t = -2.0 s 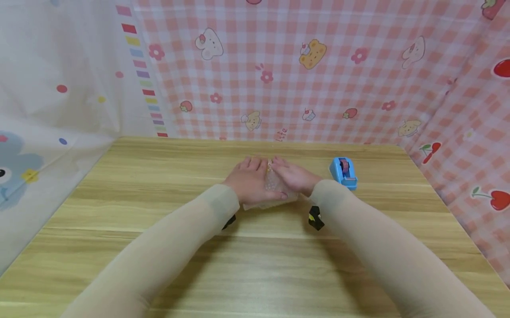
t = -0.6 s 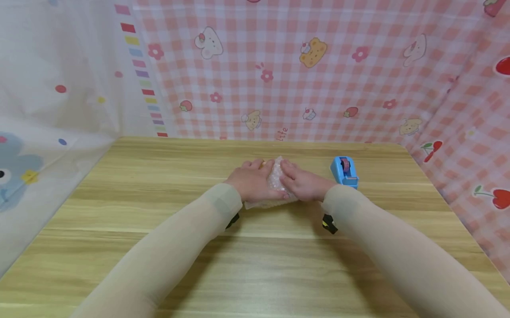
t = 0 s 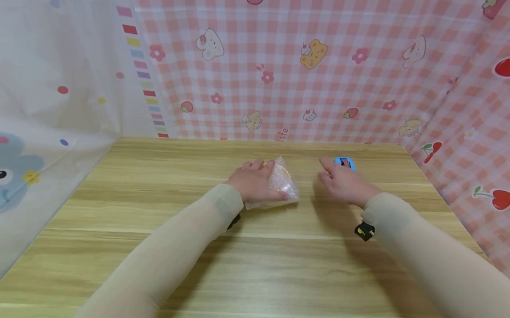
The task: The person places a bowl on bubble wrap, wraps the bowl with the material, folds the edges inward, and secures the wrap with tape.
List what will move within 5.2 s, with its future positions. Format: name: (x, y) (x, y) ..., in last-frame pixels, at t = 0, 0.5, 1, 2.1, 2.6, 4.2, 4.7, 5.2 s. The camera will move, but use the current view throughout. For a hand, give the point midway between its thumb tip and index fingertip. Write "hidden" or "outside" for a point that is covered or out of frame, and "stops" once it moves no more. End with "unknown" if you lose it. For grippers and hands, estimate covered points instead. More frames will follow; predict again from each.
right hand: (314, 163) (348, 173) (347, 175) (344, 173) (342, 171) (343, 173) (341, 174) (346, 173)

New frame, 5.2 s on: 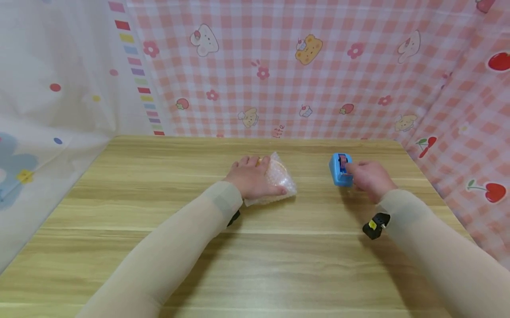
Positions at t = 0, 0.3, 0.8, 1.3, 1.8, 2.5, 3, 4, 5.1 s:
strip of clear tape: hidden (345, 171) (345, 176) (346, 177) (345, 177) (344, 178) (344, 178) (344, 178) (343, 183)
right hand: (342, 169) (341, 176) (340, 178) (340, 179) (340, 181) (339, 182) (339, 182) (340, 184) (341, 189)

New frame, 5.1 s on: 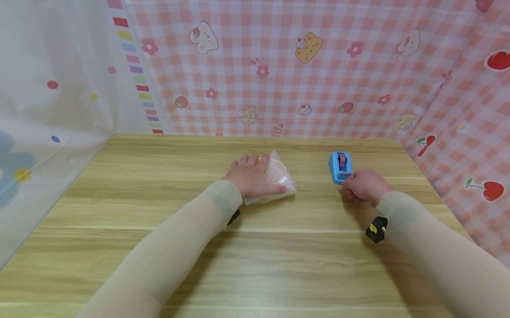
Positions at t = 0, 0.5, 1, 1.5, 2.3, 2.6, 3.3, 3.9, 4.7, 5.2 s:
strip of clear tape: (343, 182) (336, 181) (327, 178) (311, 172) (293, 166) (283, 166) (272, 169) hidden hidden hidden
right hand: (340, 188) (333, 183) (322, 177) (308, 173) (290, 166) (282, 169) (272, 171) stops

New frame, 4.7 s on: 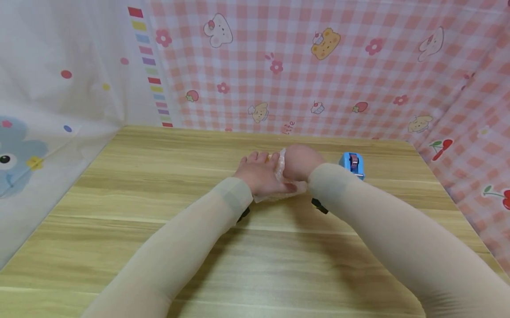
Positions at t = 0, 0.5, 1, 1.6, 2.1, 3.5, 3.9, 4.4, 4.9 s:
right hand: (285, 173) (284, 172) (289, 172) (291, 173) (294, 174) (302, 171) (301, 170) (302, 170) (296, 167)

